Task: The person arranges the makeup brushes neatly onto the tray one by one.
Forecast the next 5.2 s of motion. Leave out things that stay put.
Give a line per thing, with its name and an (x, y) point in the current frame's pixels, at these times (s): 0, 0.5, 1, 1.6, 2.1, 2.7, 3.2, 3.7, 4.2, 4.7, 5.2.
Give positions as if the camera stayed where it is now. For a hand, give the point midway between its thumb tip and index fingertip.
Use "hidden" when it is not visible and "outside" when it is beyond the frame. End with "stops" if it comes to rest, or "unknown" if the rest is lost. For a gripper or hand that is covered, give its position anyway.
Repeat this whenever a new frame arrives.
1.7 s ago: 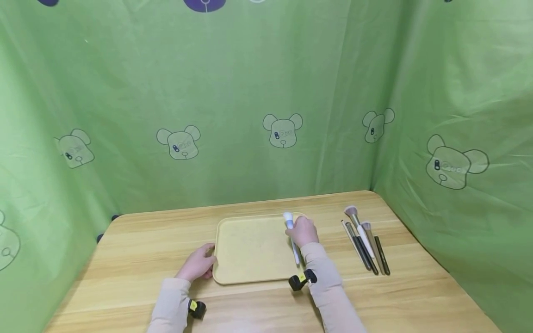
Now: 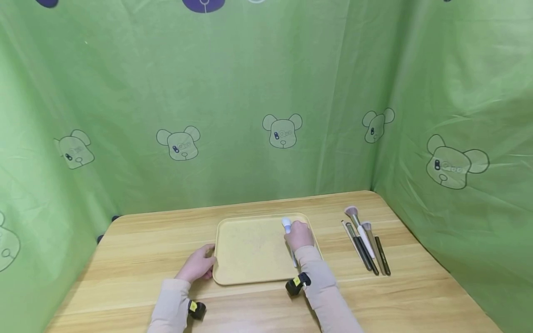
right hand: (302, 234) (302, 233) (303, 232) (306, 229) (313, 225) (326, 225) (341, 226) (353, 230) (358, 229) (359, 231) (356, 234)

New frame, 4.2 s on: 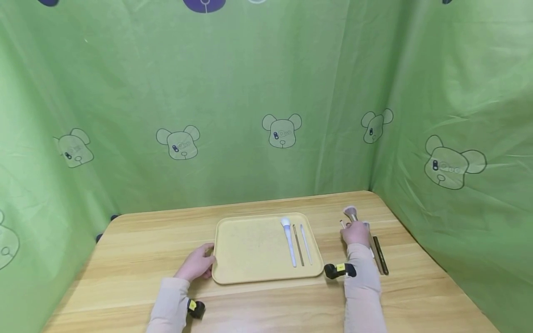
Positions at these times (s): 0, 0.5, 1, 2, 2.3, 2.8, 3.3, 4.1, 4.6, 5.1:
thin pale pink makeup brush: (347, 235) (346, 236) (343, 236) (335, 238) (332, 235) (321, 231) (309, 229) (289, 229) (281, 233) (280, 240)
right hand: (357, 229) (358, 231) (355, 233) (347, 233) (342, 232) (333, 225) (319, 223) (302, 224) (294, 227) (293, 232)

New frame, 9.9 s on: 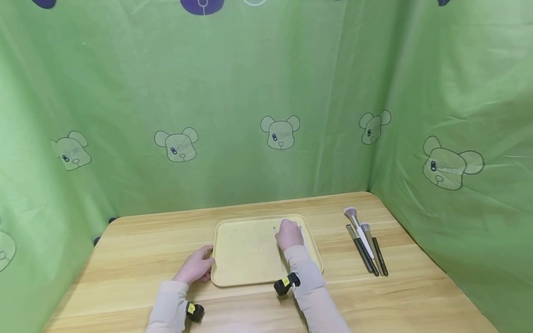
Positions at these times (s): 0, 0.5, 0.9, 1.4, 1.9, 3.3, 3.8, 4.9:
slim black makeup brush: (359, 249) (359, 249) (359, 249) (359, 249) hidden (355, 246) (352, 247) (347, 235)
right hand: (293, 233) (302, 229) (317, 226) (340, 227) (359, 229) (367, 235) (364, 237) (355, 231)

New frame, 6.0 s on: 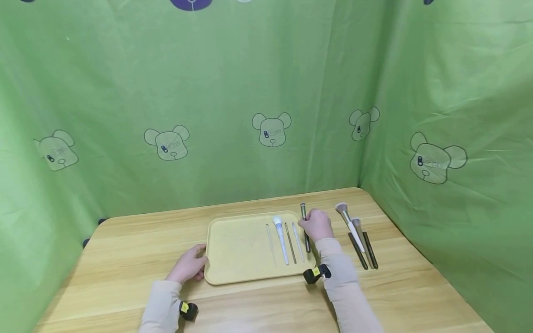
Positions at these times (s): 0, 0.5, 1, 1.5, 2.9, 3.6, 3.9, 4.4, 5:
slim black makeup brush: (306, 228) (285, 230) (269, 235) (263, 240) (263, 246) stops
right hand: (316, 221) (294, 223) (281, 228) (275, 234) stops

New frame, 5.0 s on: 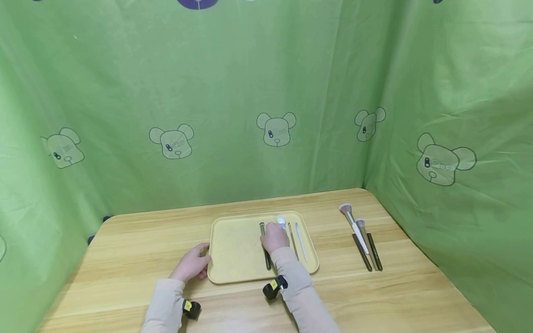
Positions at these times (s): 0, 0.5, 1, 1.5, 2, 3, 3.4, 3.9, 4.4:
right hand: (277, 236) (277, 236) (278, 237) (278, 237) (278, 238) (278, 236) (278, 237) (281, 233) (290, 225)

